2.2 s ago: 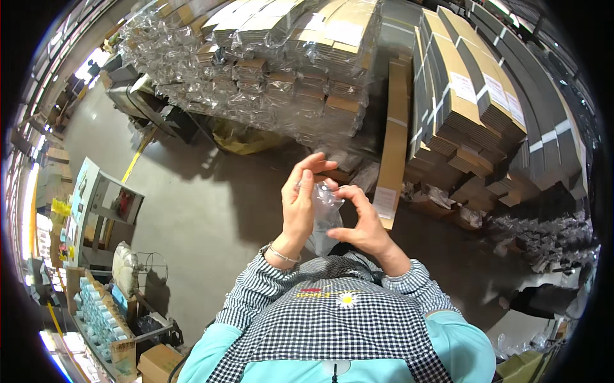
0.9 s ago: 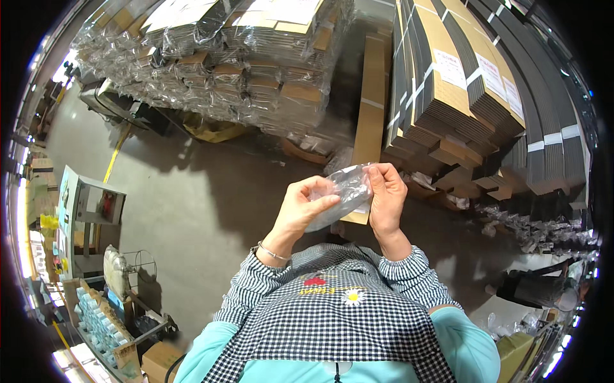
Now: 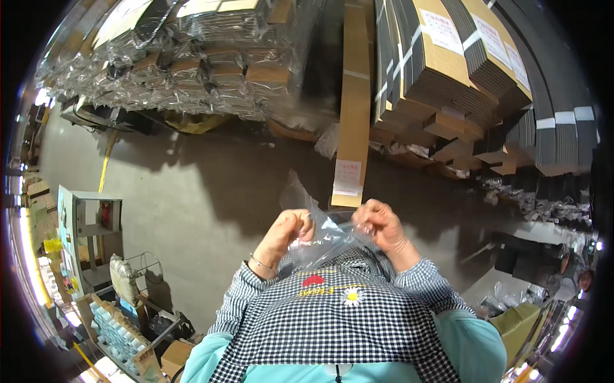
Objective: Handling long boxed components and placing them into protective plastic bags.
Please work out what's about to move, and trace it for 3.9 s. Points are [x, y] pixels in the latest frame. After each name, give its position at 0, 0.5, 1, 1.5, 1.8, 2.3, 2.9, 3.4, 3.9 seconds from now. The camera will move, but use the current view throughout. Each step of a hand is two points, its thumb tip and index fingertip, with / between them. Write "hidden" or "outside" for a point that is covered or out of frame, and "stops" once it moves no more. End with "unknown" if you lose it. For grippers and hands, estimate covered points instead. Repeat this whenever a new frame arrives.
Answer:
long strapped bundle of brown-faced strips: [355, 96] [355, 96] [353, 82] [358, 70] [347, 79] [363, 71] [332, 90] [326, 214] [290, 242]
long clear plastic bag: [326, 239] [342, 221] [338, 204] [343, 188] [342, 187] [363, 156] [325, 212] [303, 252] [303, 237]
left hand: [306, 216]/[305, 231] [330, 211]/[332, 209] [327, 181]/[327, 177] [337, 152]/[337, 149] [330, 167]/[332, 161] [339, 135]/[344, 124] [308, 179]/[309, 164] [296, 209]/[290, 185] [281, 208]/[275, 184]
right hand: [369, 215]/[367, 219] [371, 210]/[369, 211] [368, 176]/[367, 175] [377, 158]/[376, 157] [364, 157]/[362, 160] [386, 128]/[377, 125] [354, 157]/[348, 154] [363, 148]/[352, 142] [344, 187]/[346, 179]

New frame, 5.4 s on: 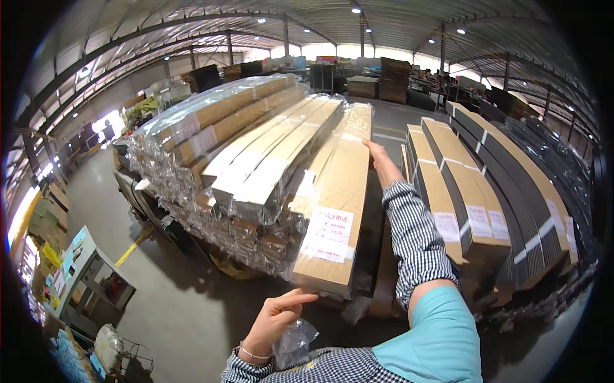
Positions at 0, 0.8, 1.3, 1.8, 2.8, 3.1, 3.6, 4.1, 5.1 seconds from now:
long strapped bundle of brown-faced strips: [342, 182] [333, 168] stops
long strapped bundle of brown-faced strips: [386, 254] [394, 245] [390, 246] [383, 275] stops
long clear plastic bag: [342, 182] [331, 171] stops
long clear plastic bag: [295, 342] [320, 315] [319, 358] [332, 370] [337, 370] [349, 358] [357, 353] [357, 352] [352, 355]
long clear plastic bag: hidden hidden hidden hidden [308, 349] [319, 340] [337, 323] [338, 318] [320, 324]
left hand: [300, 316]/[316, 293] [311, 293]/[317, 279] [308, 333]/[315, 317] [325, 340]/[330, 321] [329, 364]/[330, 362] [336, 352]/[339, 352] [344, 346]/[346, 345] [348, 346]/[349, 345] [350, 345]/[349, 345]
right hand: [360, 138]/[360, 142] [360, 306]/[357, 310] [387, 301]/[382, 304] [351, 360]/[347, 354] [362, 368]/[363, 369] [369, 358]/[365, 357] [376, 359]/[372, 358] [378, 355]/[378, 351] [378, 347]/[378, 345]

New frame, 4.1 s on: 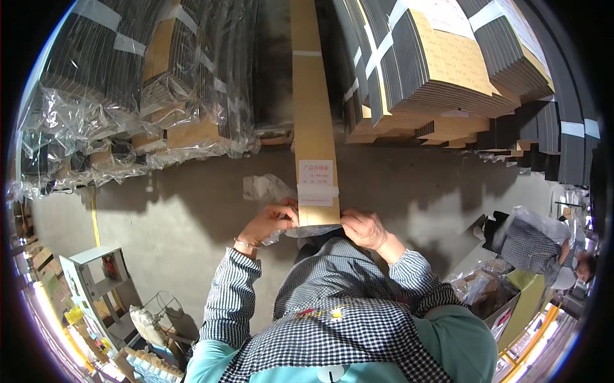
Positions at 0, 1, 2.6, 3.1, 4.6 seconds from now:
long strapped bundle of brown-faced strips: [312, 96] [312, 96] [313, 79] [304, 25] [438, 24]
long clear plastic bag: [315, 231] [313, 225] [321, 210] [321, 217] [363, 249]
long clear plastic bag: [267, 189] [253, 199] [248, 190] [257, 224] hidden
left hand: [298, 227]/[298, 224] [305, 213]/[303, 211] [298, 171]/[299, 173] [297, 182]/[303, 170] [355, 242]/[355, 212]
right hand: [345, 224]/[343, 220] [343, 203]/[343, 200] [337, 165]/[335, 161] [352, 160]/[342, 151] [386, 222]/[382, 227]

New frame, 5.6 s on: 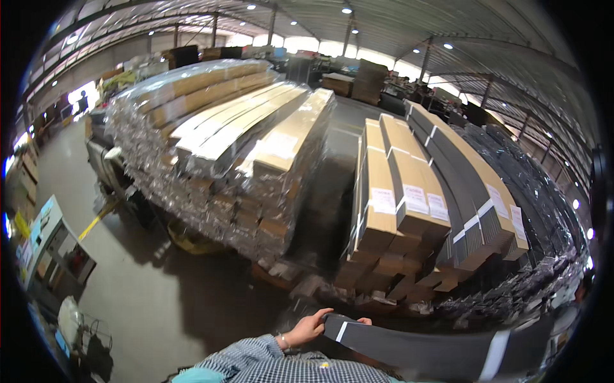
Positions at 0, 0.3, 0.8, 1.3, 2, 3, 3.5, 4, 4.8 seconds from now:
long strapped bundle of brown-faced strips: [432, 352] [430, 329] [325, 309] [303, 319] [296, 327] [316, 204] [312, 207] [311, 213] [311, 213]
long strapped bundle of brown-faced strips: [403, 163] [403, 163] [403, 163] [403, 163] [403, 163] [403, 163] [403, 163] [409, 178] [412, 233]
long clear plastic bag: hidden hidden [307, 330] [296, 331] [296, 327] [316, 204] [312, 207] [311, 213] [311, 213]
long clear plastic bag: hidden hidden hidden hidden hidden [250, 279] [258, 273] [271, 297] [315, 344]
left hand: [323, 325]/[332, 308] [322, 327]/[331, 308] [293, 321]/[295, 303] [285, 313]/[285, 295] [281, 330]/[277, 326] [245, 258]/[248, 250] [264, 250]/[266, 245] [269, 285]/[275, 255] [332, 317]/[348, 301]
right hand: [348, 321]/[352, 315] [347, 324]/[350, 317] [333, 316]/[338, 309] [323, 308]/[325, 307] [317, 317]/[313, 312] [308, 216]/[326, 213] [295, 249]/[304, 236] [409, 205]/[427, 193] [333, 330]/[336, 320]

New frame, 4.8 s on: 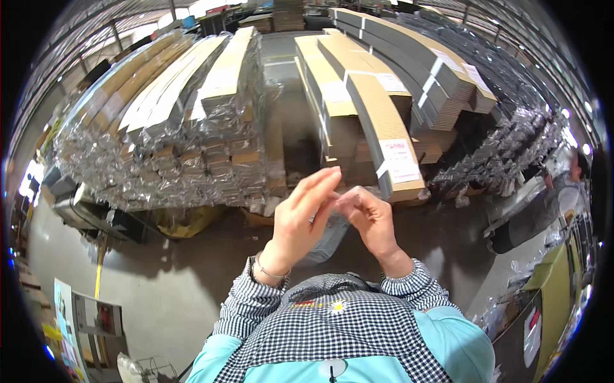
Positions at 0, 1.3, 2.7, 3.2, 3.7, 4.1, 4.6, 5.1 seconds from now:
long strapped bundle of brown-faced strips: [374, 110] [374, 110] [354, 89] [353, 129] [328, 207] [318, 205] [287, 143] [270, 125]
long clear plastic bag: [328, 237] [401, 194] [368, 223] [365, 220] [334, 227] [318, 196] [287, 142] [269, 124]
left hand: [331, 201]/[337, 173] [385, 181]/[384, 179] [352, 200]/[347, 202] [343, 216]/[340, 201] [311, 220]/[309, 207] [271, 179]/[262, 155] [220, 202]/[215, 178] [210, 201]/[212, 195]
right hand: [338, 217]/[337, 205] [428, 179]/[431, 177] [382, 196]/[379, 198] [378, 192]/[375, 187] [358, 199]/[359, 196] [333, 236]/[348, 196] [301, 197]/[311, 180] [282, 157]/[286, 156]

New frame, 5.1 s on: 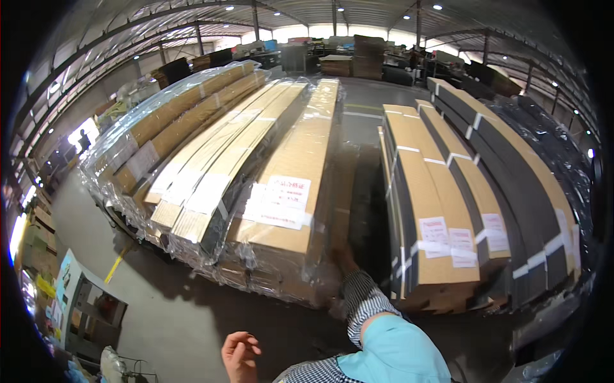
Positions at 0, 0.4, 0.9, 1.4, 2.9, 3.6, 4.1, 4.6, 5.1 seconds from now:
long strapped bundle of brown-faced strips: [341, 201] [357, 213] hidden hidden hidden hidden hidden hidden hidden
long clear plastic bag: [341, 201] [355, 213] hidden hidden hidden hidden hidden hidden hidden
left hand: [247, 340]/[251, 329] [315, 329]/[322, 322] [467, 233]/[476, 214] [503, 116]/[478, 114] unknown
right hand: [345, 244]/[350, 243] [343, 268]/[345, 262] [525, 331]/[534, 325] [576, 288]/[584, 267] outside unknown

